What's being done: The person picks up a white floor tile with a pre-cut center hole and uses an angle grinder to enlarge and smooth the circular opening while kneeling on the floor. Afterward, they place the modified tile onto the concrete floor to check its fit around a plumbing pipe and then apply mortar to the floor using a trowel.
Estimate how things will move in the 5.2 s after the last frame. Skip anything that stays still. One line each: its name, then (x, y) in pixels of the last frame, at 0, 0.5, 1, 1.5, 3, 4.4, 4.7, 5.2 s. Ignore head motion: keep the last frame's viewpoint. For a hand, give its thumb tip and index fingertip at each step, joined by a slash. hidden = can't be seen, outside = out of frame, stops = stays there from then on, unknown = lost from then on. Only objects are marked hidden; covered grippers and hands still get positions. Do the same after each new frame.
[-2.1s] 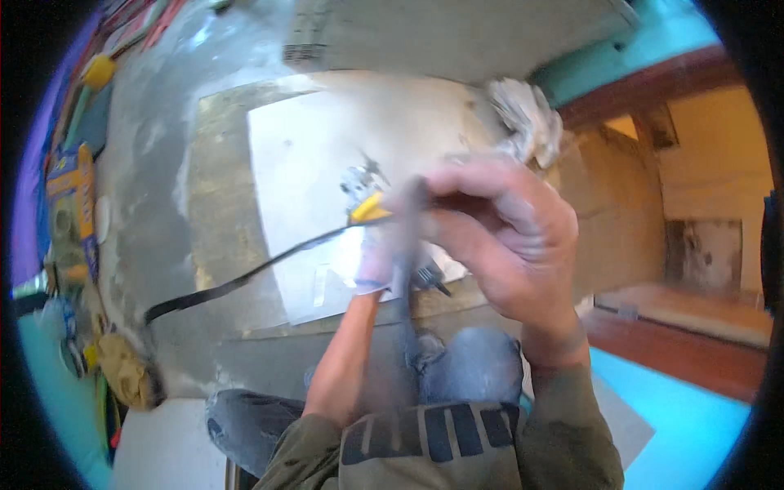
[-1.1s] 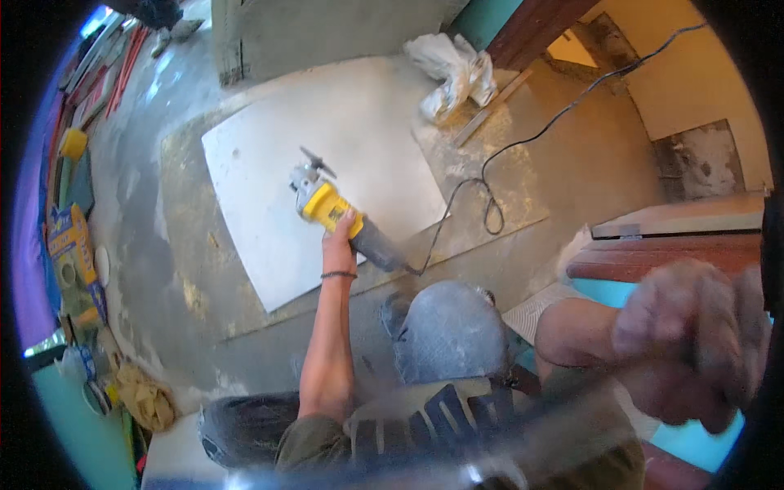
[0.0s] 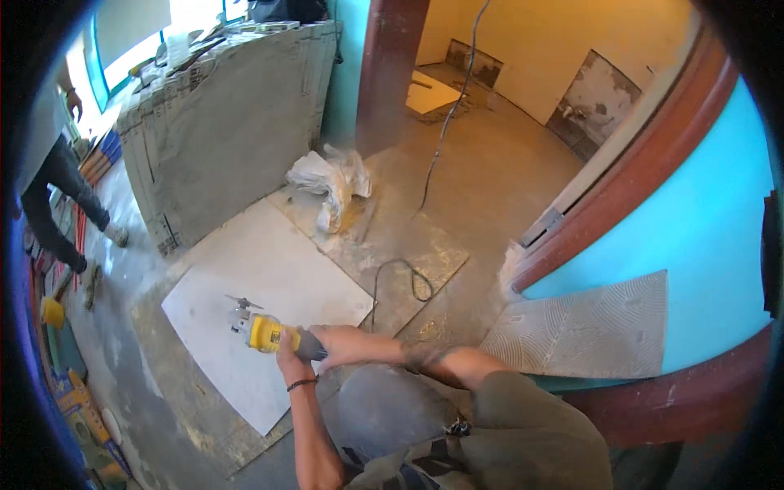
yellow angle grinder: (272, 336) (271, 331) (281, 340) (296, 334) (303, 335) stops
left hand: (282, 332)/(289, 326) (278, 333)/(281, 328) (285, 336)/(284, 335) (297, 331)/(298, 331) (296, 329)/(300, 331) (315, 326)/(318, 331) stops
right hand: (324, 371)/(311, 335) (310, 363)/(311, 337) (315, 371)/(316, 341) (328, 366)/(327, 341) (336, 365)/(336, 339) (326, 352)/(319, 338) stops

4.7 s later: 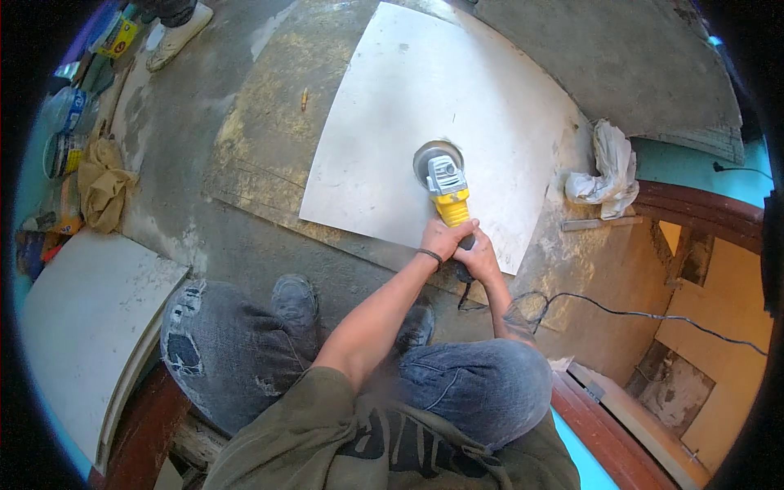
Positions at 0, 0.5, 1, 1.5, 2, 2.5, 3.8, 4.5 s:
yellow angle grinder: (453, 209) (453, 208) (453, 208) (501, 215) (483, 190) (473, 201) stops
left hand: (474, 220)/(464, 220) (474, 219)/(465, 220) (473, 219)/(463, 222) (517, 233)/(499, 220) (510, 204)/(495, 193) (496, 212)/(488, 209) (494, 206)/(488, 206) (493, 206)/(488, 205)
right hand: (451, 246)/(457, 228) (451, 245)/(457, 226) (449, 247)/(457, 225) (485, 258)/(501, 236) (483, 216)/(495, 192) (479, 225)/(480, 205) (477, 224)/(477, 199) (476, 223)/(476, 198)

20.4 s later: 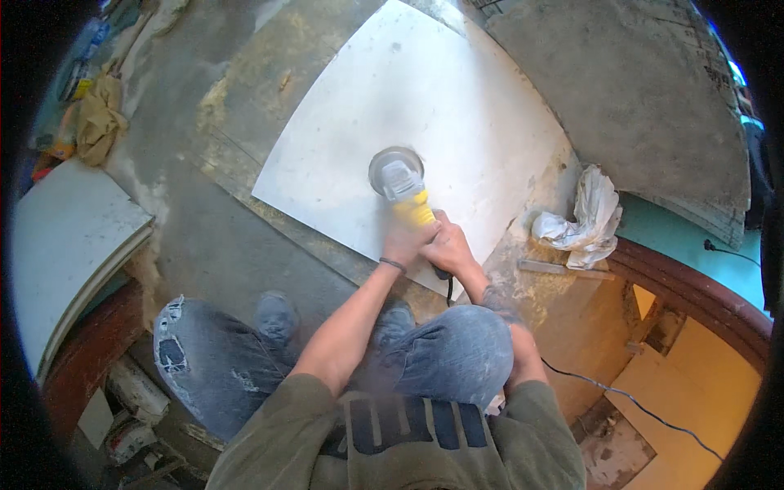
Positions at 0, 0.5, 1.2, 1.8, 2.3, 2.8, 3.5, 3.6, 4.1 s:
yellow angle grinder: (413, 208) (417, 208) (416, 207) (416, 206) (414, 206) (414, 207) (412, 206) (413, 206) (432, 212)
left hand: (438, 225)/(429, 218) (439, 226)/(430, 217) (436, 220)/(430, 220) (438, 221)/(432, 220) (437, 221)/(430, 220) (435, 223)/(429, 217) (434, 225)/(426, 214) (435, 224)/(426, 215) (457, 226)/(444, 224)

